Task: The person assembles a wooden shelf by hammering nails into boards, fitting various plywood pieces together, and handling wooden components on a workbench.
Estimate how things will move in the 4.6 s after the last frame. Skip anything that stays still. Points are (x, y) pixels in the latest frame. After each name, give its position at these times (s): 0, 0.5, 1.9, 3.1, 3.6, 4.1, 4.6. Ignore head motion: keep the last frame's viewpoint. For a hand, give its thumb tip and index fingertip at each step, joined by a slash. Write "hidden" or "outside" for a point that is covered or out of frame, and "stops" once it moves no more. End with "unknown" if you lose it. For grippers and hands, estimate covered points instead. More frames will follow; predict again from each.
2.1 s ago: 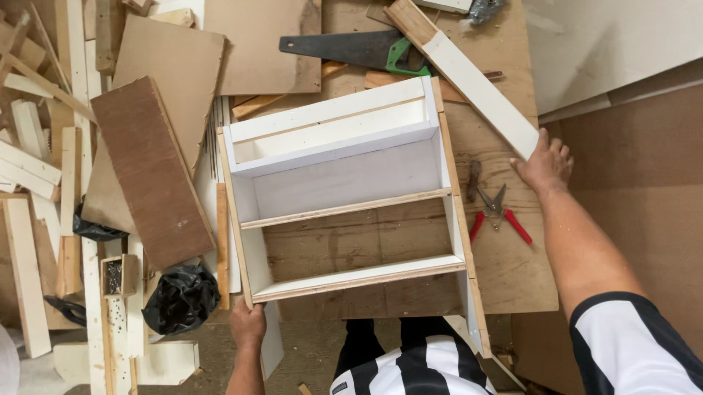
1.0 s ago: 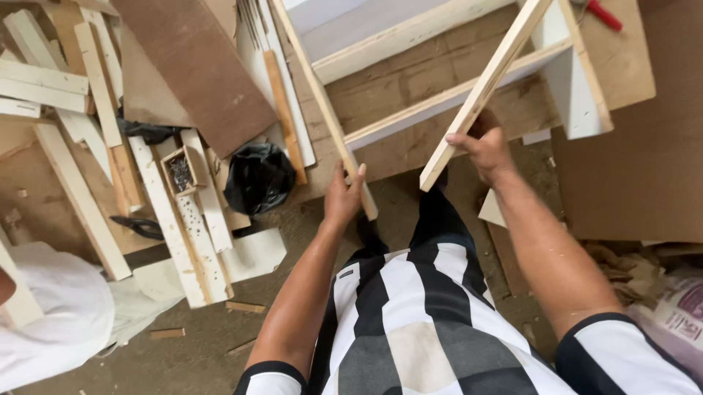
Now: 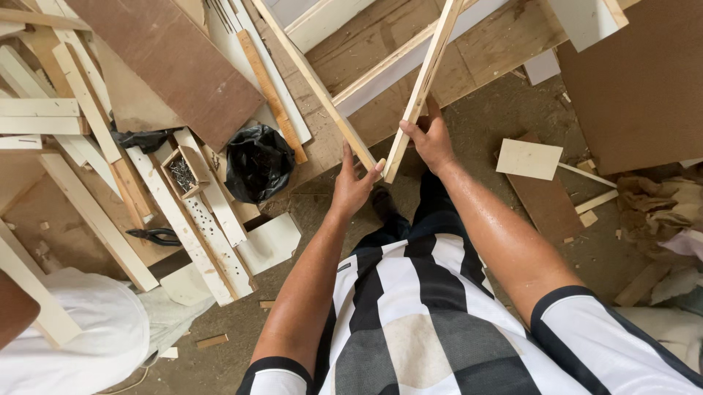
white wooden shelf frame: (395, 27) (391, 26) (385, 18) outside outside outside outside
narrow white plank with bare end: (445, 31) (440, 28) (444, 25) outside outside outside outside
left hand: (382, 164)/(342, 140) (375, 159)/(339, 139) (373, 152)/(348, 143) (362, 154)/(367, 168) (390, 129)/(365, 104) (394, 155)/(383, 138) (400, 157)/(391, 141)
right hand: (403, 123)/(417, 97) (397, 110)/(428, 79) (399, 114)/(430, 81) (424, 86)/(459, 52) (412, 110)/(439, 77) (391, 118)/(420, 80) (399, 121)/(414, 84)

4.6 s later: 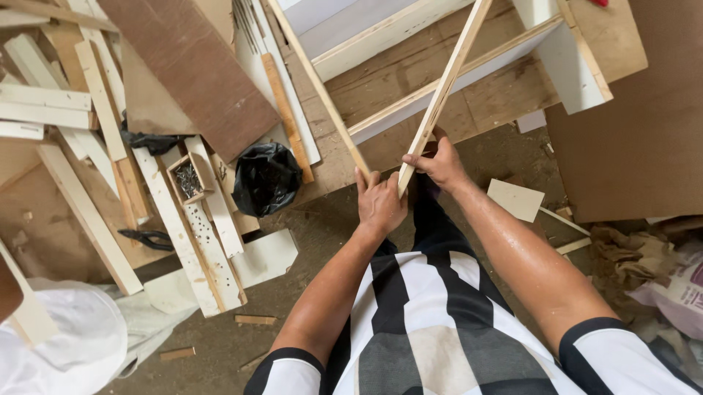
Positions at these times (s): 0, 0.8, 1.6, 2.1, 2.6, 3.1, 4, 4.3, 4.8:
white wooden shelf frame: (406, 33) (399, 34) (399, 34) (399, 34) (399, 34) (396, 41) (406, 43) (408, 36) (376, 27)
narrow white plank with bare end: (464, 46) (425, 34) (397, 73) (444, 120) (466, 123) (462, 92) (427, 98) (434, 93) (432, 80)
left hand: (403, 191)/(396, 175) (432, 204)/(396, 179) (413, 260)/(397, 234) (388, 223)/(372, 217) (381, 201)/(369, 203) (388, 206)/(367, 224) (389, 217)/(381, 228) (390, 213)/(378, 222) (384, 213)/(373, 219)
right hand: (406, 158)/(423, 126) (423, 161)/(411, 137) (404, 187)/(399, 155) (423, 167)/(422, 148) (438, 154)/(439, 142) (446, 124)/(444, 112) (430, 109)/(431, 97) (435, 106)/(433, 96) (431, 110)/(425, 97)

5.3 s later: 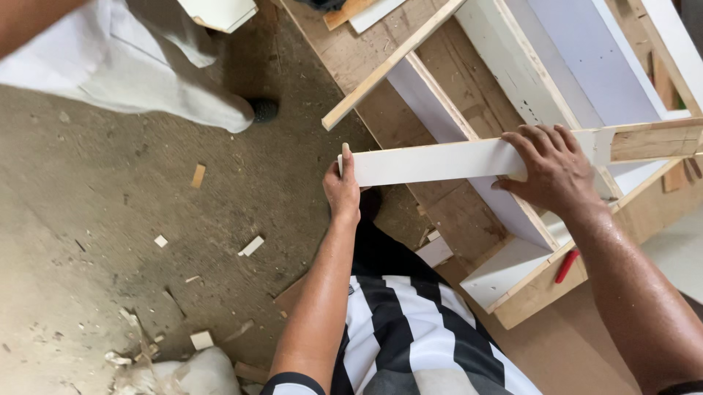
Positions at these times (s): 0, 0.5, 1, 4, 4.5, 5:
white wooden shelf frame: (538, 93) (538, 93) (538, 93) (575, 116) (528, 124) (496, 130)
narrow white plank with bare end: (533, 154) (557, 162) (595, 158) (643, 104) stops
left hand: (346, 148)/(356, 161) (383, 149)/(386, 160) (447, 147)/(439, 151) (462, 142)/(416, 137) unknown
right hand: (498, 188)/(508, 135) (546, 187)/(578, 144) (591, 187)/(638, 163) unknown

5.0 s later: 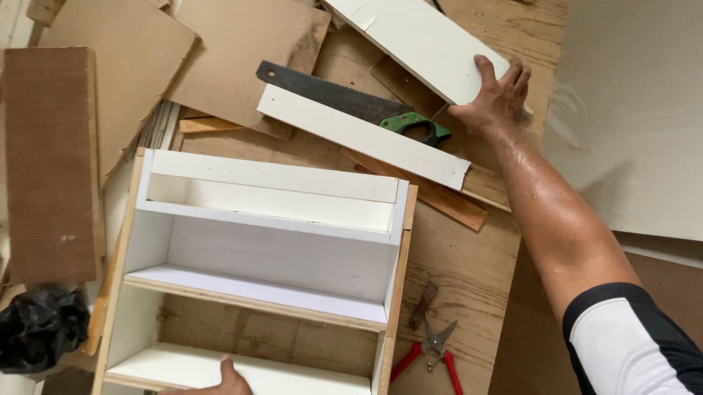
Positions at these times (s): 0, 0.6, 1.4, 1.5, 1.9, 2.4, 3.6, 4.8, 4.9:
white wooden shelf frame: (253, 302) (222, 328) outside stops
wide white board: (423, 38) (333, 148) outside outside outside outside outside outside outside
left hand: (224, 355)/(163, 394) (219, 343)/(162, 380) outside/(148, 372) outside/(146, 382) outside/(157, 382) outside/(159, 371) outside/(145, 382) outside/(136, 384) outside/(132, 390)
right hand: (458, 112)/(482, 57) (421, 184)/(433, 157) outside outside outside outside outside outside outside

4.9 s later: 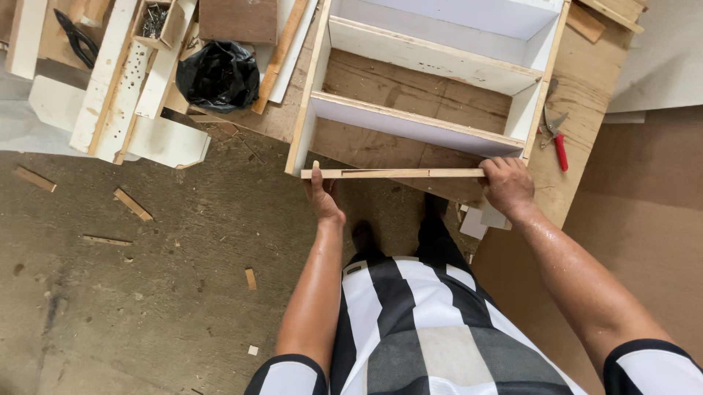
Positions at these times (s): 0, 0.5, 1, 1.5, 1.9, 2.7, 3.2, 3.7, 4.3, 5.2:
white wooden shelf frame: (433, 55) (433, 55) (450, 59) (448, 73) (452, 71) (448, 86) (452, 65) (446, 72) (450, 56) (462, 51)
wide white board: (402, 173) (420, 113) (666, 21) (637, 19) outside (610, 28) stops
left hand: (316, 171)/(308, 163) (315, 132)/(299, 106) (329, 106)/(298, 106) (328, 117)/(306, 126) (333, 137)/(317, 124) (316, 126)/(317, 117) (316, 117)/(311, 107) (313, 139)/(313, 108) (316, 106)/(310, 74) (263, 34)/(275, 56)
right hand: (485, 178)/(485, 171) (509, 153)/(520, 145) (640, 117)/(621, 144) (606, 115)/(606, 128) (580, 109)/(584, 114) (522, 164)/(550, 141) (534, 149)/(561, 126) (525, 154)/(554, 130) (517, 145)/(548, 124) (521, 141)/(553, 136)

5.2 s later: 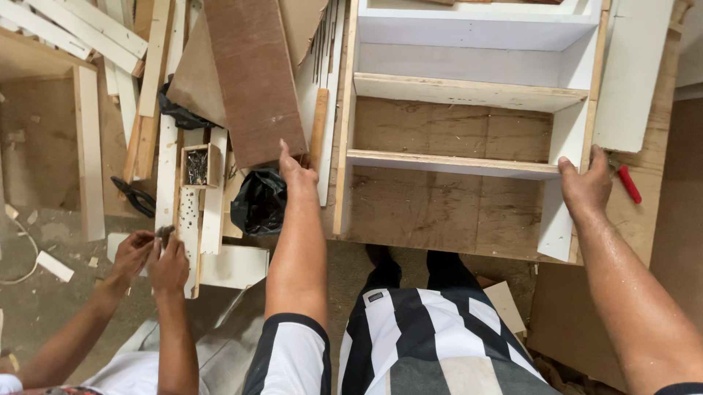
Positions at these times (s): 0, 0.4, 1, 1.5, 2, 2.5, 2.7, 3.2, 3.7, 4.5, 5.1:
white wooden shelf frame: (469, 91) (471, 92) (493, 128) stops
reddish-brown plywood board: (253, 60) (258, 48) (433, 89) (480, 119) (443, 209) (524, 226) (513, 221) (498, 220) (496, 253) (480, 248) (470, 254)
left hand: (281, 140)/(295, 150) (287, 115)/(287, 114) (428, 191)/(425, 183) (417, 224)/(411, 217) (276, 228)/(278, 204) (351, 216)/(363, 210) (353, 212)/(354, 206) (349, 217)/(342, 197) (336, 251)/(347, 229) (355, 235)/(359, 228) (343, 240)/(346, 230)
right hand: (563, 162)/(597, 147) (555, 158)/(595, 140) (505, 121)/(484, 95) (507, 163)/(511, 150) (469, 231)/(456, 213) (532, 243)/(525, 224) (536, 239)/(524, 222) (528, 243)/(525, 221) (513, 270)/(503, 255) (495, 256)/(492, 245) (640, 260)/(607, 248)

